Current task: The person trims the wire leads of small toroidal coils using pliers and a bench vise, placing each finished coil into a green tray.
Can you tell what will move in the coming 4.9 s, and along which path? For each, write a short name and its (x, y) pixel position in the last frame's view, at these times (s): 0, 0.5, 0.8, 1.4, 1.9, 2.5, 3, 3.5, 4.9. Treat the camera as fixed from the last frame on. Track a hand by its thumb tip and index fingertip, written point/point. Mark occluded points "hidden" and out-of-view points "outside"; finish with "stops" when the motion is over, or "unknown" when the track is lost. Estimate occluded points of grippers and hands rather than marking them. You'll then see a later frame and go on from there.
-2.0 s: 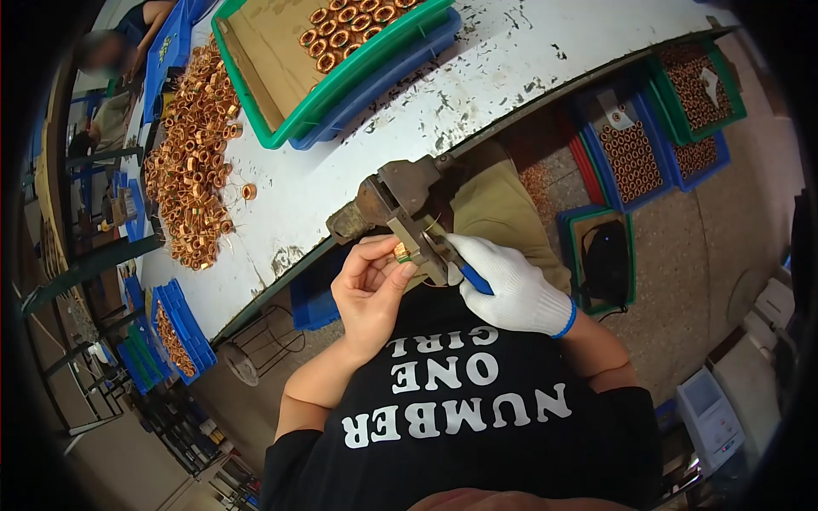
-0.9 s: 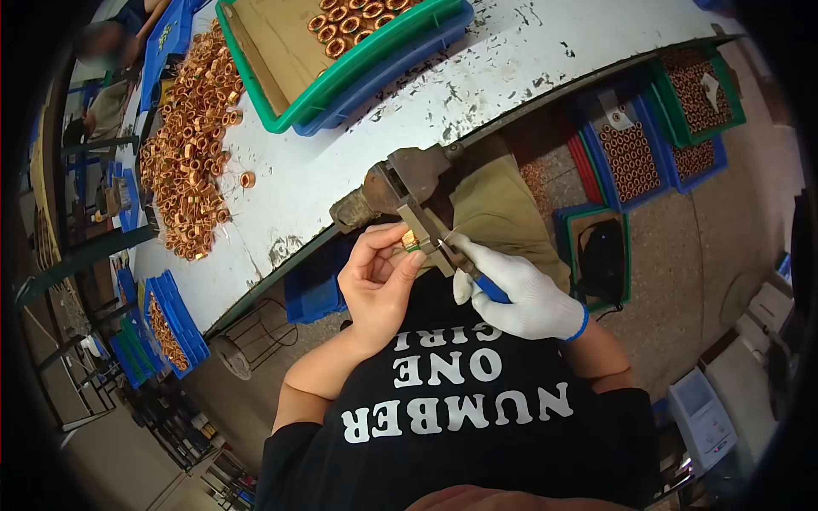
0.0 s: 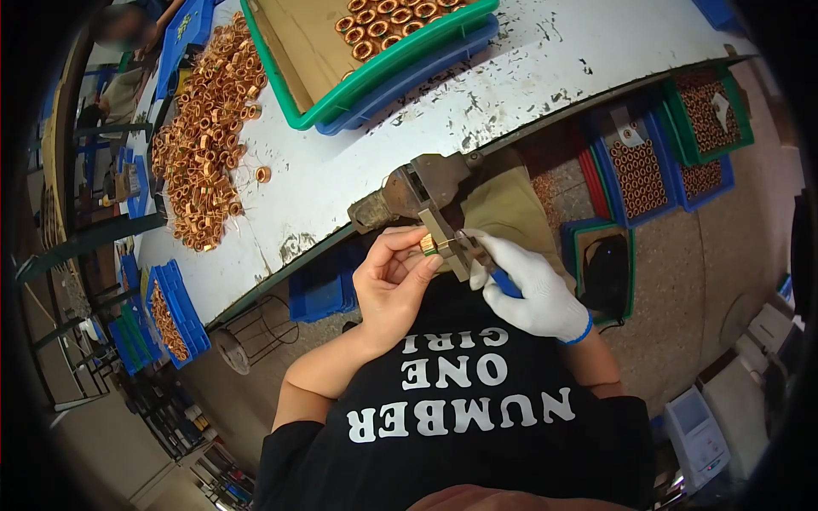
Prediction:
blue-handled pliers: (493, 270) (483, 274) (516, 267) (513, 257) (516, 243) (506, 254) (496, 257) (478, 268) hidden
copper toroidal coil: (428, 244) (429, 243) (415, 252) (288, 62) (342, 64) stops
copper toroidal coil: (263, 174) (263, 174) (263, 174) (263, 174) (263, 174) (282, 182) (291, 181) (338, 247) (408, 256)
left hand: (437, 264)/(425, 232) (436, 265)/(423, 234) (412, 272)/(400, 243) (289, 79)/(276, 56) (249, 106)/(245, 80) (277, 196)/(274, 179) (292, 200)/(277, 192) (346, 259)/(338, 228) (405, 260)/(410, 243)
right hand: (499, 289)/(469, 235) (491, 290)/(465, 229) (506, 285)/(492, 219) (503, 280)/(494, 222) (504, 271)/(496, 217) (499, 283)/(489, 235) (491, 286)/(481, 237) (477, 294)/(461, 251) unknown

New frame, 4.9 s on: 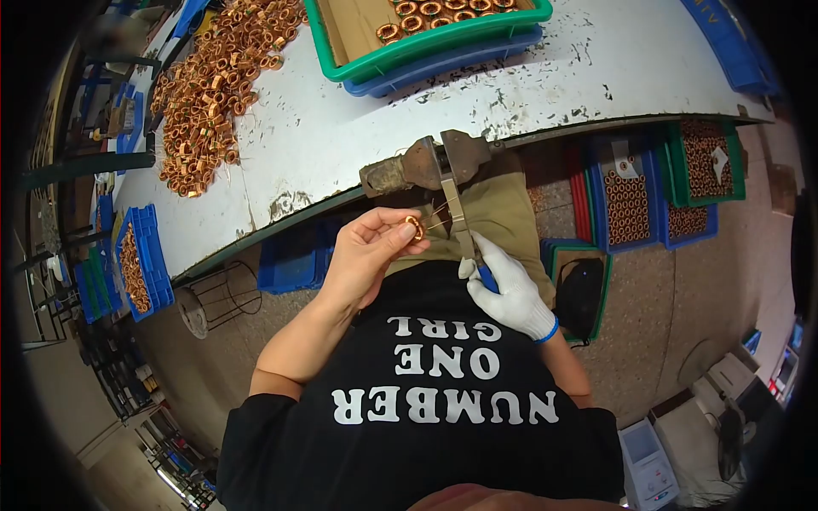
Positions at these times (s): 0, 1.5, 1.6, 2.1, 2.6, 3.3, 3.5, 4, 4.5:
blue-handled pliers: hidden (504, 273) (507, 278) (500, 274) (493, 261) (486, 253) (490, 254) (489, 247) (494, 267)
copper toroidal coil: (413, 229) (443, 213) stops
left hand: (411, 231)/(418, 215) (443, 237)/(437, 202) (443, 237)/(438, 202) (442, 239)/(436, 202) (440, 240)/(432, 203) (440, 240)/(435, 206) stops

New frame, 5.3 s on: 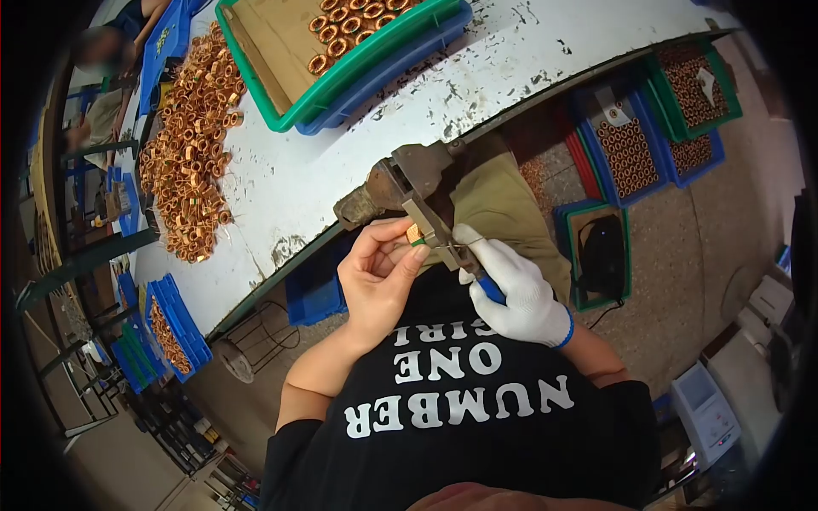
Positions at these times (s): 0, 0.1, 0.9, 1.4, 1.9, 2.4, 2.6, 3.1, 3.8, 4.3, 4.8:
blue-handled pliers: (479, 275) (477, 273) (487, 269) (491, 251) (476, 259) (525, 236) (517, 237) (515, 237) (521, 224) (510, 235) (494, 245)
copper toroidal coil: (415, 235) (416, 235) (416, 234) (417, 235) (416, 236) (380, 255) (362, 265) (349, 236) (309, 50) stops
left hand: (423, 254)/(409, 224) (423, 254)/(409, 224) (426, 253)/(411, 222) (424, 254)/(408, 222) (423, 255)/(410, 225) (391, 271)/(370, 236) (369, 283)/(340, 250) (357, 249)/(334, 209) (257, 60)/(263, 40) (231, 117)/(221, 118) (278, 163)/(272, 155)
right hand: (481, 287)/(458, 232) (474, 291)/(454, 233) (495, 282)/(464, 225) (496, 267)/(460, 211) (484, 278)/(447, 222) (509, 261)/(499, 195) (504, 262)/(494, 197) (504, 263)/(493, 200) (508, 249)/(500, 189) (500, 255)/(491, 196) (489, 270)/(477, 216)

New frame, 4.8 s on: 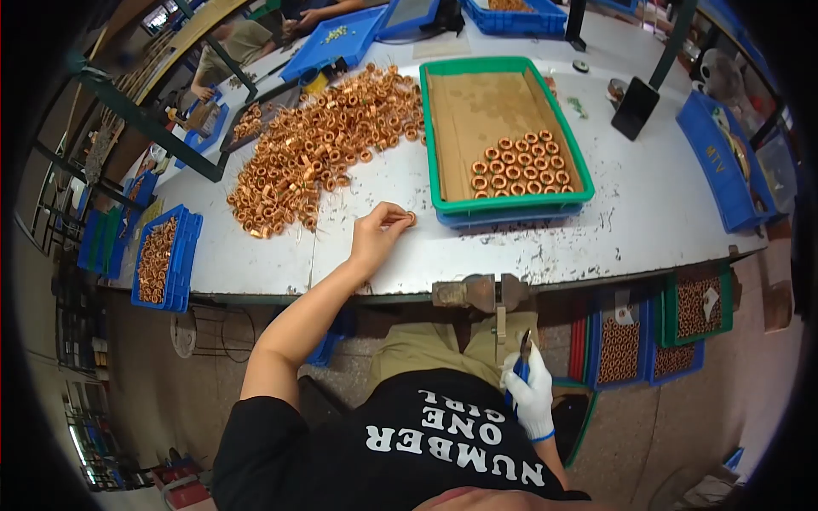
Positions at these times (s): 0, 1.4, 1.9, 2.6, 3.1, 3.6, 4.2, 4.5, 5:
blue-handled pliers: (521, 363) (498, 372) (522, 383) (481, 416) (473, 416) (521, 411) (513, 380) (510, 368) (512, 365)
copper toroidal coil: (409, 218) (428, 324) (441, 335) (453, 356) (459, 363) (451, 337) (484, 333) stops
left hand: (400, 223)/(401, 214) (430, 336)/(440, 316) (443, 346)/(453, 321) (449, 369)/(461, 335) (453, 377)/(464, 348) (450, 344)/(457, 324) (482, 346)/(487, 320) stops
right hand: (511, 378)/(518, 340) (493, 395)/(487, 357) (502, 402)/(505, 360) (485, 424)/(467, 387) (484, 421)/(463, 388) (510, 419)/(505, 379) (509, 399)/(511, 356) (509, 385)/(512, 345) (510, 394)/(496, 359)

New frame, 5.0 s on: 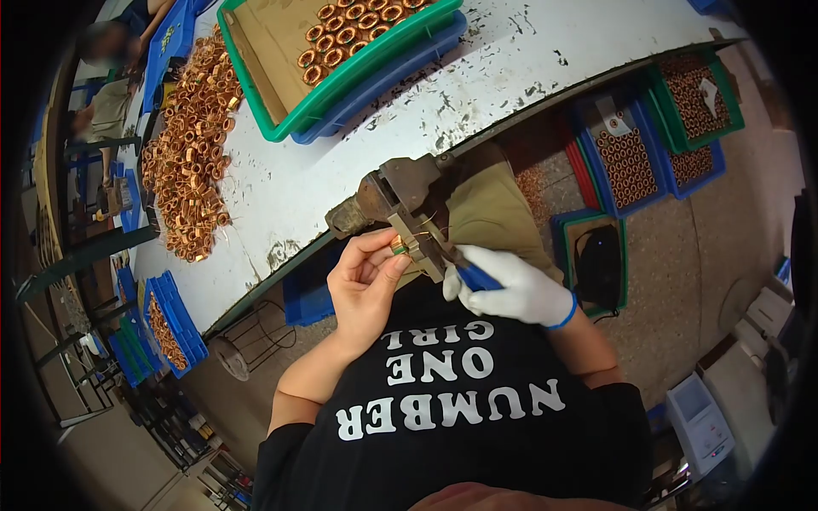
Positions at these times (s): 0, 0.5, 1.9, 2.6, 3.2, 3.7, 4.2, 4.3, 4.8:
blue-handled pliers: (465, 268) (470, 264) (464, 276) (467, 285) (482, 263) (462, 271) (477, 270) (489, 263) (494, 251)
copper toroidal coil: (399, 244) hidden (405, 248) (405, 248) (405, 247) (405, 247) (398, 252) (371, 262) (269, 148)
right hand: (476, 308)/(442, 268) (473, 289)/(453, 245) (472, 296)/(446, 246) (483, 304)/(449, 249) (487, 270)/(456, 214) (468, 294)/(433, 239) (476, 286)/(451, 228) (480, 281)/(464, 222) (484, 276)/(470, 216)

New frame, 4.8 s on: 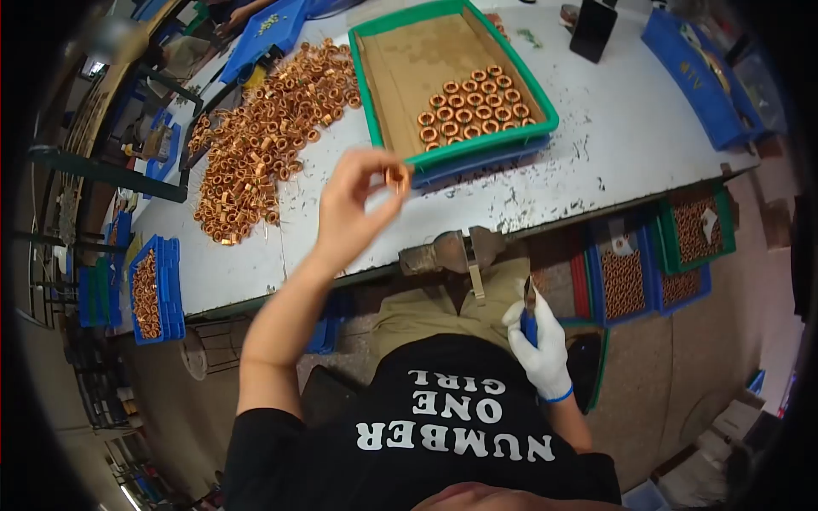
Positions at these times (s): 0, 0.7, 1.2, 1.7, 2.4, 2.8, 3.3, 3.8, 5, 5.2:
blue-handled pliers: (529, 314) (535, 307) (529, 314) (527, 317) (527, 316) (529, 318) (515, 323) (484, 342) (473, 382) (466, 387)
copper toroidal coil: (397, 176) (418, 105) stops
copper toroidal coil: hidden hidden (304, 171) (345, 189) (363, 178) (363, 178) (319, 168) (406, 298) (440, 323) (439, 329)
copper toroidal coil: hidden hidden (301, 200) (351, 210) (354, 200) stops
left hand: (404, 192)/(404, 164) (309, 112)/(313, 102) (301, 174)/(300, 168) (349, 203)/(347, 190) (326, 172)/(329, 164) (354, 171)/(360, 162) (324, 156)/(328, 143) (406, 314)/(410, 281) (436, 340)/(438, 307) (437, 344)/(440, 313)
right hand: (515, 333)/(518, 284) (520, 326)/(521, 283) (515, 334)/(515, 293) (515, 337)/(513, 301) (515, 338)/(512, 302) (518, 338)/(515, 303) (507, 345)/(500, 316) (486, 361)/(470, 335) (482, 384)/(457, 348) (480, 388)/(453, 354)

